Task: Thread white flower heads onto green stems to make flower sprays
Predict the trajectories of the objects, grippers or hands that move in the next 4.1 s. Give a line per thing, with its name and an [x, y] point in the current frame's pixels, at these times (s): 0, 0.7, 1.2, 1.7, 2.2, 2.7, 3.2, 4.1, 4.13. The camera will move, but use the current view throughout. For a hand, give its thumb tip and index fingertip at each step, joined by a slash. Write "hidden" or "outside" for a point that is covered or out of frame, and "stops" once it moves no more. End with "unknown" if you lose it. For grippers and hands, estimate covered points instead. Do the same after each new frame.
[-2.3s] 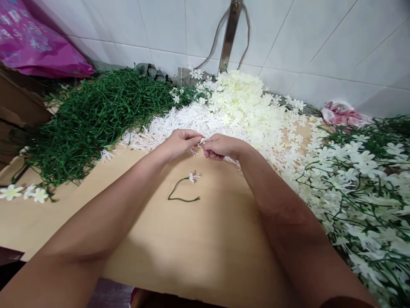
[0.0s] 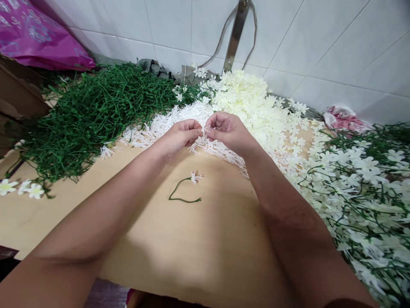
green forked stem with a white flower: [177, 193] [177, 193] [177, 193] [185, 176] [192, 159] [188, 163] [188, 164] [188, 160] [188, 160]
small white flower head: [204, 132] [210, 129] [208, 129] [215, 129] [214, 135] [203, 145] [203, 147] [199, 149] [199, 149]
left hand: [205, 133]/[199, 134] [207, 131]/[204, 129] [201, 141]/[199, 142] [195, 189]/[193, 188] [198, 157]/[195, 162] [204, 147]/[198, 155] [205, 149]/[199, 157] [202, 142]/[190, 154] [202, 142]/[190, 155]
right hand: [200, 132]/[208, 130] [208, 127]/[214, 125] [203, 130]/[212, 128] [207, 130]/[217, 128] [207, 139]/[214, 136] [203, 145]/[207, 146] [203, 146]/[208, 147] [199, 146]/[204, 148] [199, 146]/[203, 148]

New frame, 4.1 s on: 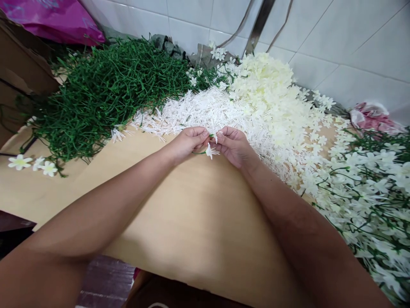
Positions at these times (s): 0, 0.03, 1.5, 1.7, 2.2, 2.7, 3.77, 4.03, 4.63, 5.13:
green forked stem with a white flower: [202, 149] [203, 149] [206, 153] [206, 154] [206, 155] [203, 152] [201, 155] [204, 156] [233, 140] hidden
small white flower head: [215, 138] [215, 138] [214, 139] [212, 142] [210, 142] [216, 137] [215, 141] [214, 143] [261, 132] hidden
left hand: [219, 131]/[204, 143] [219, 131]/[204, 143] [212, 137]/[206, 147] [212, 138]/[207, 148] [214, 139]/[207, 147] [215, 133]/[208, 144] [223, 137]/[210, 150] [218, 141]/[208, 150] [212, 123]/[213, 146] [218, 147]/[218, 158]
right hand: [217, 135]/[219, 137] [216, 135]/[219, 137] [211, 141]/[217, 141] [210, 144]/[216, 143] [209, 141]/[215, 141] [216, 135]/[219, 137] [213, 147]/[217, 145] [209, 148]/[216, 145] [258, 137]/[261, 135] [226, 101]/[226, 103]

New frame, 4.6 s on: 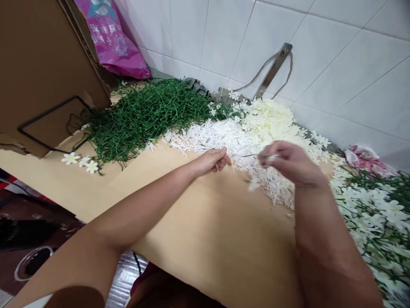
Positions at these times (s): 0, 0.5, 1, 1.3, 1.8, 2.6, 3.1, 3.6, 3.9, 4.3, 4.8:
green forked stem: hidden hidden hidden [216, 140] [209, 139] [201, 139] [199, 136] [223, 186] [217, 200] [217, 206] [217, 206]
left hand: [231, 147]/[229, 165] [232, 167]/[231, 176] [229, 172]/[229, 178] [232, 169]/[230, 177] [221, 147]/[222, 144] [200, 132]/[200, 132] [192, 120]/[196, 123] [231, 177]/[230, 180] [231, 188]/[217, 189] [225, 152]/[223, 150] [213, 145]/[212, 146]
right hand: [270, 163]/[271, 161] [245, 134]/[245, 135] [206, 150]/[204, 148] [221, 132]/[228, 133] [245, 124]/[250, 126] [226, 147]/[226, 143] [222, 154]/[220, 154] [261, 139]/[257, 136] [262, 139]/[258, 138] [232, 143]/[234, 139] [229, 157]/[228, 154]

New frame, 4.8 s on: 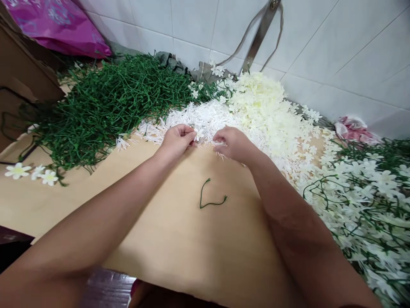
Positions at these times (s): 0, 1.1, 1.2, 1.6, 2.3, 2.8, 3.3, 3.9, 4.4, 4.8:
green forked stem: [206, 202] [206, 202] [206, 202] [206, 202] [206, 202] [206, 202] [206, 202] [206, 202] [206, 202] [201, 195]
small white flower head: [197, 135] [202, 140] [202, 140] [206, 139] [197, 134] [203, 135] [203, 135] [207, 137] [208, 136] [221, 129]
left hand: [197, 134]/[195, 134] [200, 139]/[199, 139] [200, 139]/[201, 138] [208, 140]/[204, 149] [197, 136]/[199, 129] [204, 141]/[207, 128] [204, 139]/[205, 126] [203, 136]/[201, 132] [204, 143]/[200, 146] [207, 175]/[203, 177]
right hand: [216, 145]/[215, 142] [213, 132]/[220, 129] [211, 134]/[218, 130] [203, 139]/[210, 136] [205, 135]/[211, 134] [206, 135]/[208, 134] [204, 136]/[207, 137] [205, 134]/[213, 134] [204, 137]/[210, 133] [218, 130]/[223, 128]

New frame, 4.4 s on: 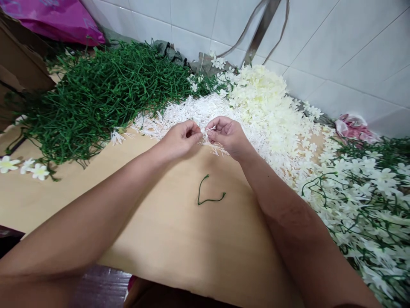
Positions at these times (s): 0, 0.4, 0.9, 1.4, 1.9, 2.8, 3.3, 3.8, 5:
green forked stem: [204, 198] [200, 191] [195, 157] [196, 147] [193, 151] [190, 157] [193, 152] [192, 154] [195, 156]
small white flower head: [207, 131] [221, 124] [208, 139] [206, 137] [204, 141] [199, 144] [204, 139] [206, 139] [205, 143]
left hand: [203, 139]/[199, 142] [206, 172]/[202, 173] [202, 144]/[201, 141] [204, 140]/[201, 141] [203, 141]/[198, 143] [196, 147]/[195, 146] [203, 141]/[198, 148] [204, 141]/[199, 150] [206, 143]/[198, 151]
right hand: [204, 131]/[209, 128] [218, 125]/[223, 122] [205, 138]/[211, 137] [206, 135]/[211, 136] [200, 143]/[209, 142] [194, 148]/[204, 147] [202, 143]/[207, 139] [204, 143]/[208, 139] [199, 150]/[209, 144]

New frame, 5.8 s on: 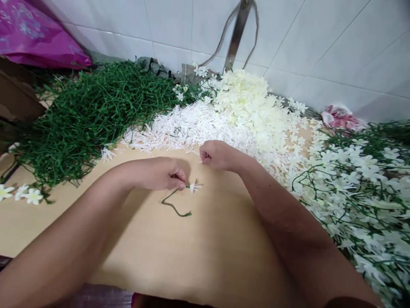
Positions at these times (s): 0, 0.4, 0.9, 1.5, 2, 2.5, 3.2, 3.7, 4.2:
green forked stem: [169, 201] [171, 213] stops
small white flower head: [193, 187] [198, 199] stops
left hand: [185, 190]/[183, 196] [204, 147]/[201, 150] [214, 100]/[215, 103] [203, 125]/[200, 120] [205, 127]/[202, 123] [206, 129]/[204, 125] [205, 130]/[204, 128] [206, 128]/[202, 128] [207, 130]/[202, 125]
right hand: [208, 161]/[207, 162] [236, 123]/[238, 120] [255, 108]/[257, 110] [207, 132]/[213, 129] [207, 127]/[212, 127] [207, 125]/[212, 127] [206, 122]/[213, 124] [210, 125]/[212, 128] [210, 128]/[207, 131]

